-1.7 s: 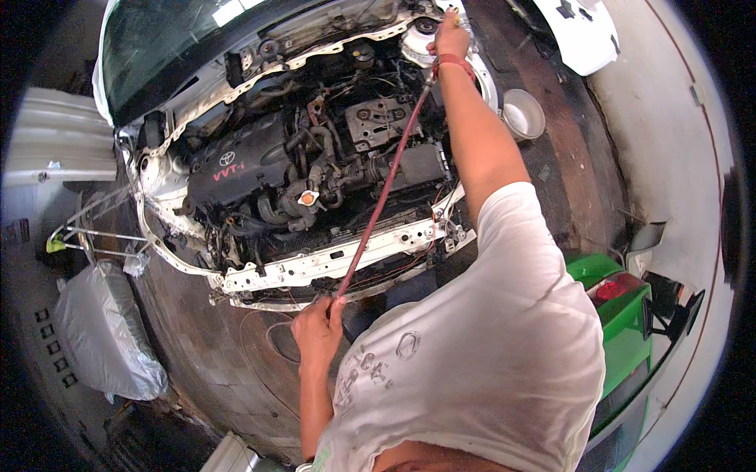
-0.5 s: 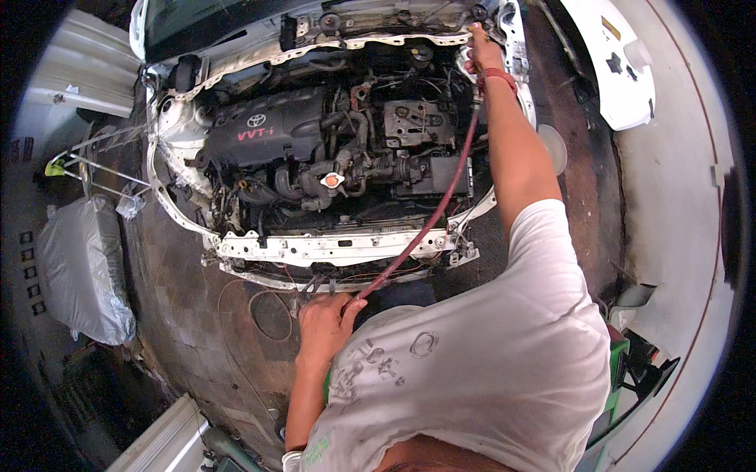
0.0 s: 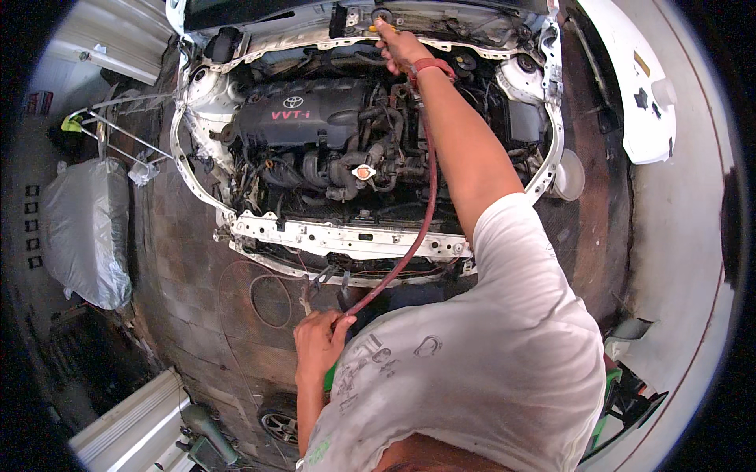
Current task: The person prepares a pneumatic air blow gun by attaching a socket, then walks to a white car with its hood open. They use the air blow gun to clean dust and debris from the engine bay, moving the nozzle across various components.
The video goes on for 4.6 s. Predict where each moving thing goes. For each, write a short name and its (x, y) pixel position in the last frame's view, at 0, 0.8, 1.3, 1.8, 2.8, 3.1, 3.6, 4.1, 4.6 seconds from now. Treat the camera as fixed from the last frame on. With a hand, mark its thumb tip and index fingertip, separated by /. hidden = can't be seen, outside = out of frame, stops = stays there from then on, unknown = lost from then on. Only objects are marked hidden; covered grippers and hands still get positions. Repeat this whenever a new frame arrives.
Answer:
yellow air blow gun: (383, 33) (354, 36) (270, 43) (191, 74) (272, 95) (316, 95) (387, 101) (489, 107) (453, 70)
red air hose: (426, 222) (333, 209) (273, 205) (249, 211) (282, 241) (299, 257) (343, 267) (371, 244) (402, 252)
left hand: (354, 317)/(340, 323) (277, 308)/(272, 312) (241, 292)/(240, 296) (228, 293)/(230, 297) (221, 297)/(221, 302) (239, 303)/(235, 304) (267, 307)/(260, 311) (294, 313)/(286, 317) (315, 318)/(303, 322)
right hand: (382, 21)/(383, 48) (347, 17)/(351, 43) (258, 27)/(268, 47) (180, 64)/(197, 77) (258, 88)/(277, 103) (301, 91)/(327, 103) (370, 100)/(388, 110) (479, 91)/(470, 109) (451, 59)/(442, 81)

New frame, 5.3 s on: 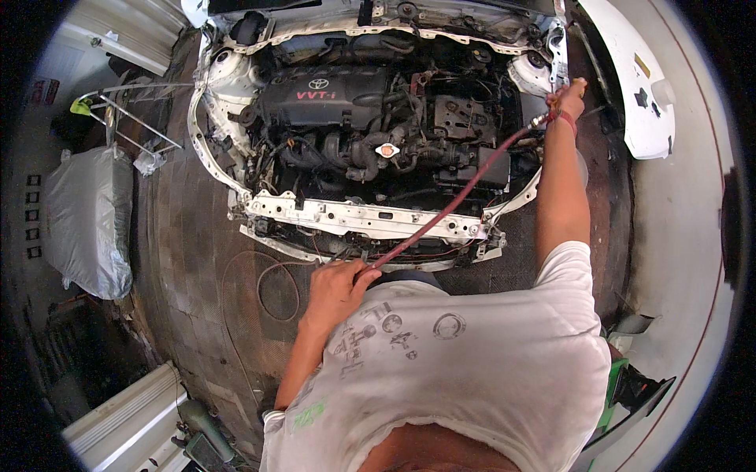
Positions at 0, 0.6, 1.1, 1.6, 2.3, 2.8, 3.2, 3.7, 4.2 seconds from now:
yellow air blow gun: (567, 94) (457, 93) (471, 115) (493, 138) (395, 91) (482, 138) (540, 114) (534, 104) (499, 99)
red air hose: (456, 203) (435, 237) (406, 246) (422, 248) (401, 259) (395, 253) (431, 227) (444, 235) (436, 245)
left hand: (376, 273)/(361, 276) (325, 277)/(311, 281) (310, 276)/(298, 280) (310, 267)/(297, 273) (305, 275)/(294, 279) (284, 270)/(275, 277) (330, 270)/(319, 273) (346, 275)/(331, 280) (340, 274)/(327, 278)
right hand: (578, 77)/(557, 85) (461, 83)/(454, 102) (469, 108)/(458, 124) (491, 131)/(476, 145) (393, 91)/(390, 109) (490, 130)/(471, 142) (551, 111)/(528, 115) (549, 94)/(528, 103) (498, 90)/(483, 107)

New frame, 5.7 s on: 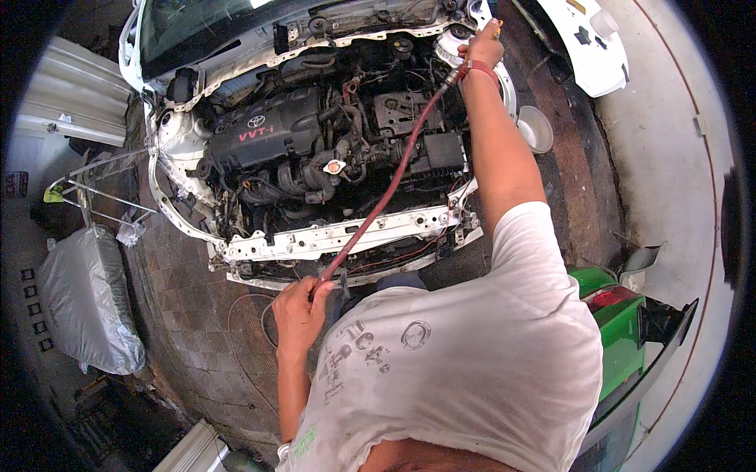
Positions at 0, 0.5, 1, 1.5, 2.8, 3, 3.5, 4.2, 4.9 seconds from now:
yellow air blow gun: (487, 38) (478, 64) (409, 49) (327, 67) (477, 2) (479, 11) (463, 21) (427, 47) (448, 131)
red air hose: (390, 192) (410, 203) (384, 238) (392, 247) (486, 111) (488, 106) (498, 140) (475, 231) (466, 280)
left hand: (330, 285)/(317, 291) (337, 291)/(323, 298) (302, 309)/(294, 313) (313, 306)/(306, 309) (460, 161)/(447, 175) (462, 156)/(450, 169) (449, 202)/(432, 216) (397, 286)/(382, 290) (390, 300)/(370, 302)
right hand: (488, 17)/(469, 34) (480, 45)/(466, 66) (398, 34)/(398, 59) (312, 63)/(334, 84) (472, 6)/(472, 1) (473, 10)/(468, 0) (467, 21)/(477, 32) (411, 38)/(432, 54) (447, 126)/(446, 146)

